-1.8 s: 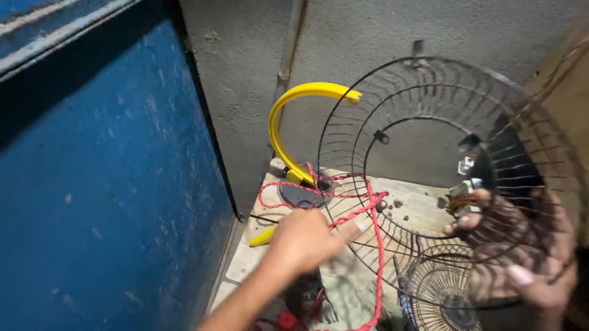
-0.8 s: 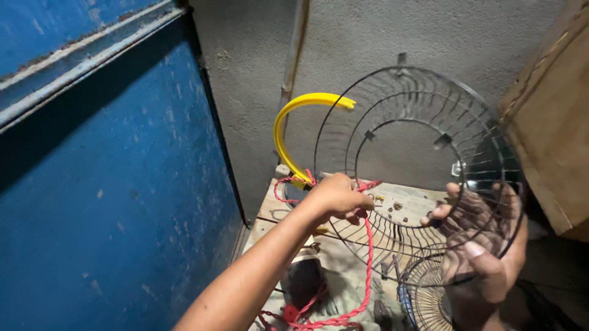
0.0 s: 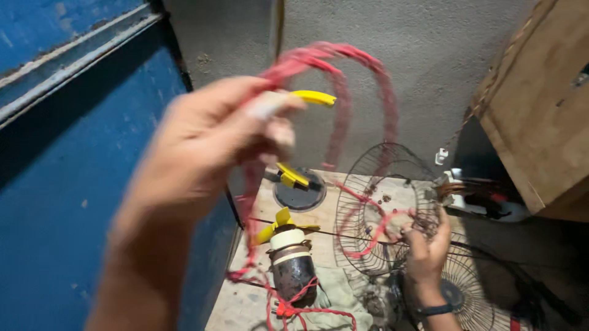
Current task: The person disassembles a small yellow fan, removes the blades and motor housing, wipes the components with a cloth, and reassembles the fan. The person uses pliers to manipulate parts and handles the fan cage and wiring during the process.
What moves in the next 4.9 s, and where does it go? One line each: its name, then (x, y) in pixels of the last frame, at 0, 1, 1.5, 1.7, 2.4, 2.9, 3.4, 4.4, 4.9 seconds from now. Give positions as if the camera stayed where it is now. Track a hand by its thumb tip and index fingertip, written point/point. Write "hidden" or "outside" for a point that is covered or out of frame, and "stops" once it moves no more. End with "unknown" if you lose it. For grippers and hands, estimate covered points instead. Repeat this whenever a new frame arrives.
black wire fan guard with open center: (388, 210) (437, 267) (434, 273) (436, 254) stops
red twisted power cord: (276, 83) (207, 102) (256, 126) (245, 147) (249, 255) (265, 260) (243, 272) (254, 267) (278, 260)
fan motor with yellow blades: (291, 256) (291, 256) (291, 256) (291, 256) (286, 264) (281, 260) (249, 255) (267, 246) (282, 248)
left hand: (258, 109)/(284, 108) (200, 130)/(217, 129) (249, 150)/(263, 145) (239, 167)/(252, 163) (257, 259)/(254, 254) (276, 259)/(280, 258) (233, 248)/(244, 240) (232, 235)/(254, 229) (256, 235)/(270, 230)
right hand: (413, 230)/(433, 205) (512, 300)/(497, 290) (496, 302)/(488, 296) (496, 298)/(509, 296) (302, 256)/(311, 267) (271, 266)/(278, 254) (306, 281)/(317, 251) (313, 302)/(311, 299) (315, 293)/(317, 293)

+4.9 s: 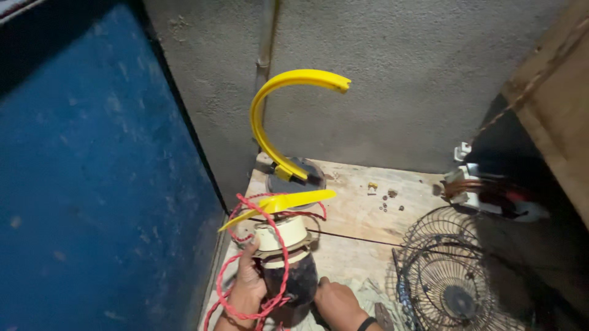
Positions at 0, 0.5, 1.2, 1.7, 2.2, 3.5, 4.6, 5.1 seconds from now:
red twisted power cord: (281, 267) (278, 262) (252, 250) (246, 247) (259, 278) (223, 297) (184, 163) (249, 199)
fan motor with yellow blades: (285, 253) (286, 256) (291, 254) (294, 252) (300, 255) (299, 256) (282, 290) (283, 274)
left hand: (255, 240)/(270, 231) (265, 245)/(279, 242) (278, 245)/(285, 240) (292, 239)/(298, 238) (259, 249)/(259, 243) (207, 318)/(241, 264) (193, 157)/(193, 163) (256, 198)/(254, 203)
right hand: (321, 298)/(323, 297) (327, 299)/(331, 295) (384, 200)/(384, 198) (377, 190)/(379, 190) (343, 207)/(351, 203) (306, 271)/(326, 239) (293, 316)/(320, 247) (298, 302)/(316, 238)

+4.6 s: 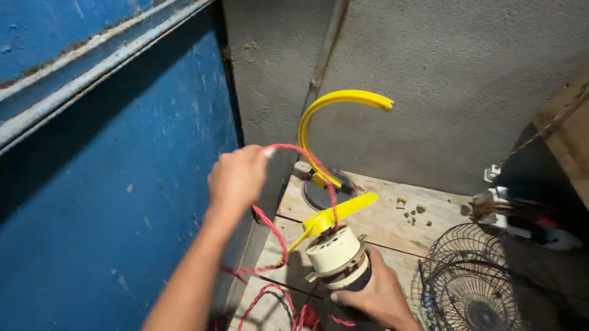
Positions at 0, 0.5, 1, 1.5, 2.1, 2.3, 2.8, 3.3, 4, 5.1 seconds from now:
red twisted power cord: (270, 152) (312, 187) (234, 182) (261, 262) (245, 302) (250, 302) (233, 293) stops
fan motor with yellow blades: (339, 259) (335, 251) (335, 251) (325, 245) (235, 236) (204, 233) (305, 225) (311, 231) (316, 249) (308, 256)
pale green cloth: (368, 303) (368, 303) (368, 303) (368, 303) (368, 303) (368, 303) (368, 303) (368, 303) (368, 303) (347, 287)
pliers with black and gray handles: (396, 290) (396, 290) (396, 290) (396, 290) (402, 318) (399, 329) (390, 320) (391, 274) (384, 259) (388, 251)
left hand: (267, 150)/(263, 155) (310, 190)/(305, 196) (225, 191)/(218, 191) (326, 247)/(319, 227) (213, 250)/(230, 227) (204, 250)/(194, 212) (308, 238)/(285, 195) (321, 253)/(294, 211) (317, 265)/(307, 225) (296, 240)/(287, 223)
right hand: (333, 294)/(358, 240) (335, 285)/(352, 233) (337, 290)/(342, 235) (329, 261)/(324, 244) (378, 305)/(392, 285) (396, 321)/(402, 304) (377, 299)/(387, 296) (383, 227)/(390, 234) (366, 231)/(375, 221) (354, 269)/(354, 272)

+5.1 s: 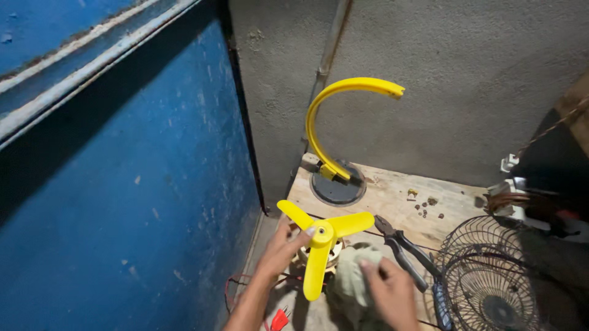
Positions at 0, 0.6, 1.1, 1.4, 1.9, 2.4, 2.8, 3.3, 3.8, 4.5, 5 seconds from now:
fan motor with yellow blades: (318, 248) (317, 241) (321, 244) (319, 243) (299, 238) (311, 249) (313, 252) (314, 248) (323, 250) stops
pale green cloth: (357, 280) (380, 263) (383, 279) (373, 284) (368, 255) (354, 267) (346, 283) (365, 277) (361, 297) (355, 254) (359, 252)
left hand: (306, 233)/(297, 215) (325, 221)/(323, 220) (326, 222)/(325, 220) (320, 215)/(323, 216) (284, 206)/(294, 207) (306, 218)/(319, 220) (315, 230)/(319, 223) (322, 260)/(288, 203) (334, 258)/(312, 201) (322, 255)/(335, 202) (309, 258)/(338, 208)
right hand: (365, 262)/(364, 266) (333, 254)/(336, 250) (330, 261)/(334, 259) (384, 267)/(366, 262) (320, 246)/(322, 241) (350, 232)/(337, 230) (344, 235)/(336, 235) (360, 245)/(356, 241) (343, 262)/(357, 266) (332, 222)/(332, 218) (369, 207)/(361, 207)

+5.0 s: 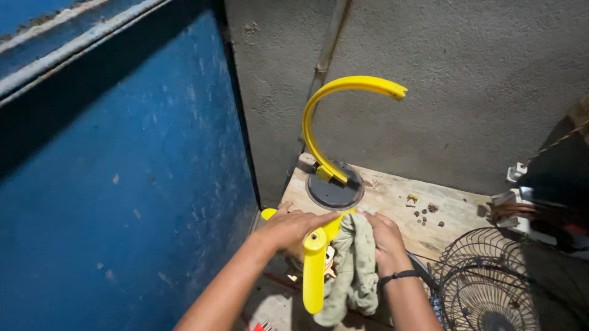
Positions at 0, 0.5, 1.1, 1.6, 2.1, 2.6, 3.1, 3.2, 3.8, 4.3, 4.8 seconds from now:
fan motor with yellow blades: (316, 256) (317, 253) (319, 237) (313, 253) (316, 252) (321, 255) (307, 245) (303, 247) (290, 241) (291, 244) (308, 233)
pale green cloth: (354, 267) (367, 261) (328, 286) (369, 269) (349, 249) (345, 259) (345, 289) (349, 278) (328, 270) (320, 281) (330, 283)
left hand: (303, 265)/(337, 213) (298, 252)/(339, 218) (335, 235)/(323, 216) (316, 273)/(307, 203) (313, 266)/(309, 232) (326, 269)/(318, 212) (305, 260)/(292, 199) (298, 262)/(284, 200) (287, 257)/(278, 200) (286, 260)/(279, 201) (319, 217)/(306, 193)
right hand: (370, 212)/(363, 212) (374, 222)/(373, 218) (332, 268)/(335, 259) (395, 250)/(378, 241) (348, 201)/(355, 209) (336, 270)/(337, 259) (354, 287)/(352, 278) (357, 258)/(355, 255) (309, 240)/(310, 240) (325, 255)/(325, 243) (335, 233)/(316, 235)

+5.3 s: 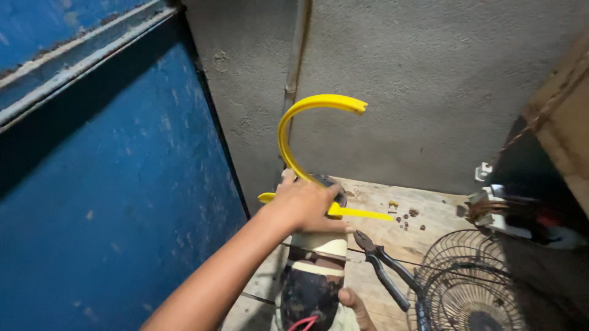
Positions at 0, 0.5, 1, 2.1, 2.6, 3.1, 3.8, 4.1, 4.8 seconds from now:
fan motor with yellow blades: (318, 262) (331, 238) (310, 246) (308, 250) (307, 260) (307, 275) (318, 268) (332, 282) (338, 279)
pale green cloth: (341, 320) (330, 303) (333, 302) (334, 303) (361, 290) (356, 328) (406, 273) outside (396, 303)
left hand: (341, 229)/(330, 186) (326, 274)/(324, 238) (297, 283)/(323, 267) (296, 265)/(311, 251) (289, 278)/(310, 253) (293, 305)/(310, 267) (307, 288)/(323, 259) (301, 289)/(330, 267) (321, 288)/(343, 271)
right hand: (341, 286)/(303, 272) (350, 272)/(345, 256) (342, 272)/(354, 246) (337, 285)/(342, 265) (386, 251)/(368, 269) (321, 277)/(307, 254) (453, 236)/(426, 231) (370, 257)/(348, 255) (389, 263)/(381, 260)

